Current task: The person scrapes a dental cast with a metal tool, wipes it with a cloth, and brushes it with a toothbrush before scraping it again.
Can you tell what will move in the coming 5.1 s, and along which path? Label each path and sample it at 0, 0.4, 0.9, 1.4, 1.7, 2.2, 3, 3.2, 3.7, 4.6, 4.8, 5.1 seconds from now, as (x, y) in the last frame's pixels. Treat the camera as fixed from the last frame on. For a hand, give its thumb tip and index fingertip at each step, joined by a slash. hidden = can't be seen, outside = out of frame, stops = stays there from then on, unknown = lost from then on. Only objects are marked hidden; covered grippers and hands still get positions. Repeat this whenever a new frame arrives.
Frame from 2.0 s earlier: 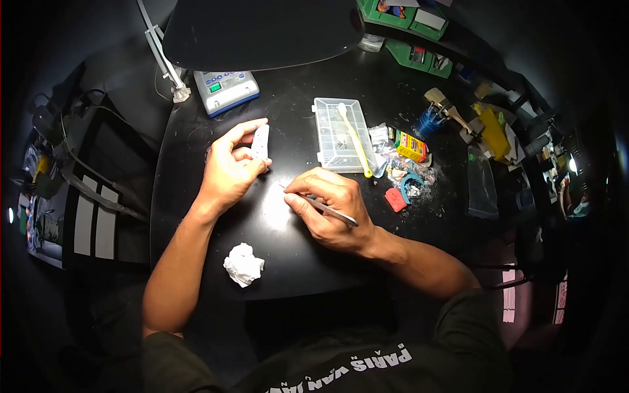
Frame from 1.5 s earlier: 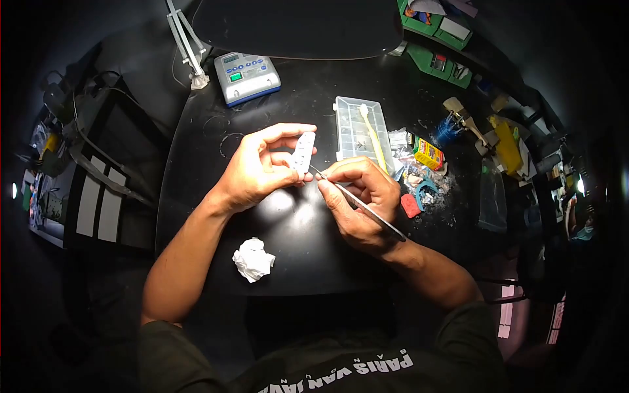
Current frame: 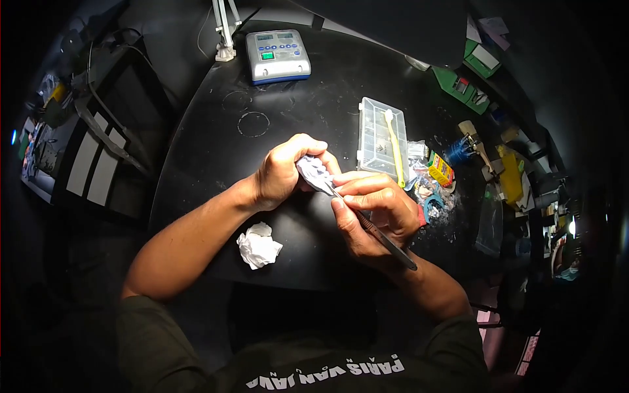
pale dental cast: (314, 173) (321, 176) (324, 179) (319, 179) (318, 183) (317, 184) (321, 184) (323, 182) stops
left hand: (315, 139)/(332, 176) (329, 139)/(331, 176) (333, 142)/(325, 171) (323, 146)/(335, 178) (318, 153)/(334, 186) (320, 158)/(330, 192) (330, 167)/(328, 176) (323, 146)/(333, 172) (323, 149)/(337, 172) (324, 133)/(333, 173) (325, 135)/(331, 177) (325, 134)/(335, 178)

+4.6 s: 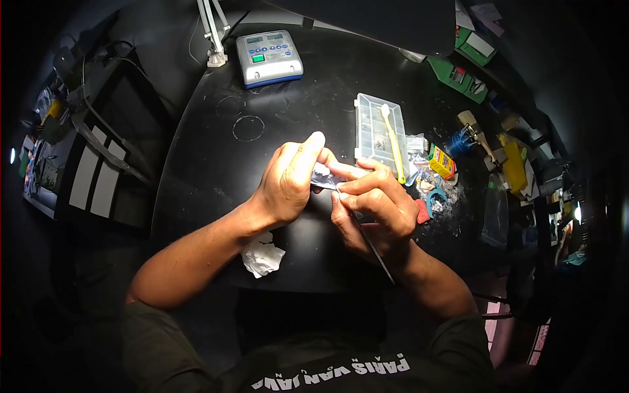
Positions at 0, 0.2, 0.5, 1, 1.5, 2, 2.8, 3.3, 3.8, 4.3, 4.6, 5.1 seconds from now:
pale dental cast: (322, 177) (321, 178) (320, 178) (320, 179) (318, 180) (319, 183) (317, 185) (319, 186) (318, 185) (319, 193) (321, 194) (322, 198)
metal scraping tool: (363, 233) (362, 232) (362, 233) (360, 238) (364, 232) (363, 242) (362, 243) (369, 232) (366, 227) (372, 226) stops
left hand: (317, 133)/(330, 173) (319, 135)/(328, 177) (318, 134)/(332, 178) (316, 137)/(330, 174) (317, 134)/(331, 173) (321, 171)/(324, 149) (318, 174)/(324, 152) (324, 142)/(334, 181) (319, 120)/(321, 189) (326, 134)/(317, 187) (327, 161)/(316, 175) (325, 145)/(321, 182)

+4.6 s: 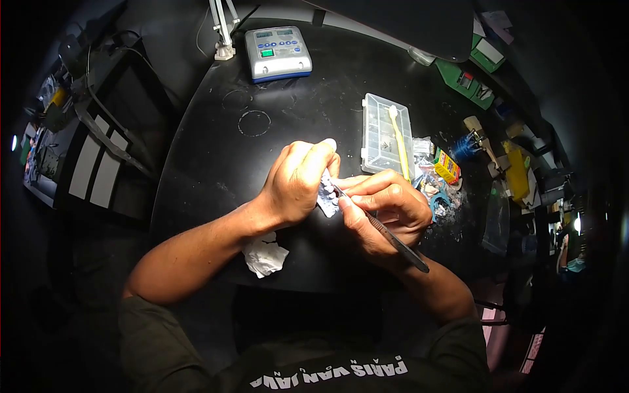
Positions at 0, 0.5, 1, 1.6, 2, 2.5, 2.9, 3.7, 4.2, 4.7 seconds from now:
metal scraping tool: (379, 227) (381, 228) (379, 231) (379, 231) (383, 227) (381, 226) (382, 226) (367, 243) (368, 242) (379, 237)
left hand: (335, 160)/(323, 174) (334, 144)/(327, 181) (336, 176)/(328, 176) (337, 174)/(327, 174) (337, 151)/(327, 178) (336, 151)/(326, 178) (332, 149)/(327, 179) (324, 142)/(323, 178) (328, 146)/(322, 177) (325, 137)/(326, 180)

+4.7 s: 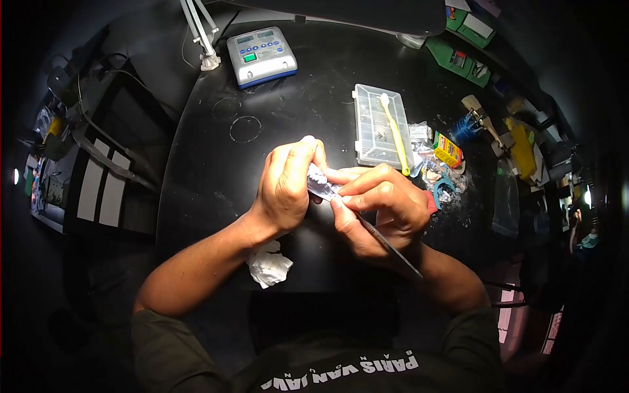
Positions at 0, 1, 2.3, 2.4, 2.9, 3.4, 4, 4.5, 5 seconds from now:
pale dental cast: (319, 184) (318, 181) (325, 162) (325, 163) (319, 156) (299, 135) (309, 148) (301, 137) (291, 128)
metal scraping tool: (374, 233) (382, 217) (381, 213) (382, 214) (401, 211) (438, 176) (398, 150) (398, 144) (367, 193)
yellow toothbrush: (396, 133) (396, 133) (396, 133) (396, 133) (396, 133) (396, 133) (393, 128) (395, 123) (333, 160)
left hand: (309, 136)/(317, 179) (317, 134)/(325, 178) (316, 141)/(339, 158) (317, 141)/(339, 157) (356, 173)/(347, 158) (327, 147)/(323, 128) (330, 146)/(326, 136) (322, 143)/(316, 131) (309, 134)/(308, 125)
right hand: (336, 202)/(349, 203) (337, 194)/(349, 193) (349, 180)/(357, 185) (349, 180)/(357, 185) (355, 186)/(368, 184) (413, 158)/(401, 133) (398, 134)/(398, 122) (399, 134)/(404, 133) (338, 176)/(336, 154)

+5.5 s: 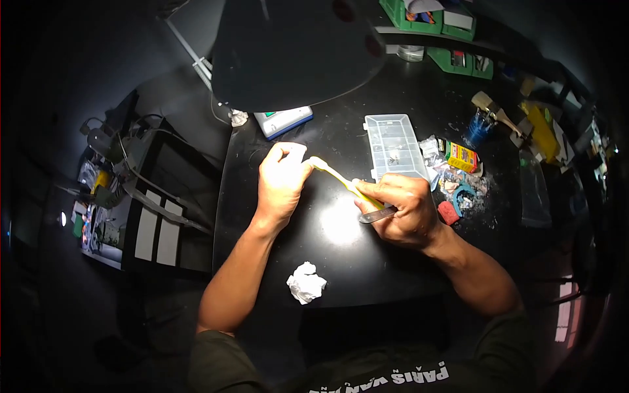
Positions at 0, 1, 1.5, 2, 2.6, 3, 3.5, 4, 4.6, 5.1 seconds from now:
pale dental cast: (291, 163) (306, 178) (309, 179) (311, 177) (311, 173) (319, 168) (335, 168) (347, 177) (343, 178) (340, 185)
metal scraping tool: (388, 211) (383, 216) (386, 212) (390, 211) (401, 181) (402, 169) (435, 200) (406, 196) (400, 198) (399, 200)
yellow toothbrush: (346, 183) (350, 190) (355, 185) (356, 183) (386, 156) (398, 157) stops
left hand: (311, 162)/(305, 150) (315, 177)/(319, 167) (315, 177)/(320, 166) (332, 180)/(326, 166) (335, 187)/(324, 164) (324, 186)/(331, 159) (333, 171)/(339, 149) (349, 195)/(349, 156) (351, 198)/(348, 157) (351, 201)/(352, 164)
right hand: (361, 199)/(357, 182) (367, 203)/(358, 188) (368, 201)/(361, 184) (372, 194)/(363, 179) (395, 166)/(394, 155) (406, 172)/(409, 149) (416, 176)/(402, 175) (385, 184)/(377, 188) (366, 190)/(369, 180) (363, 193)/(368, 189)

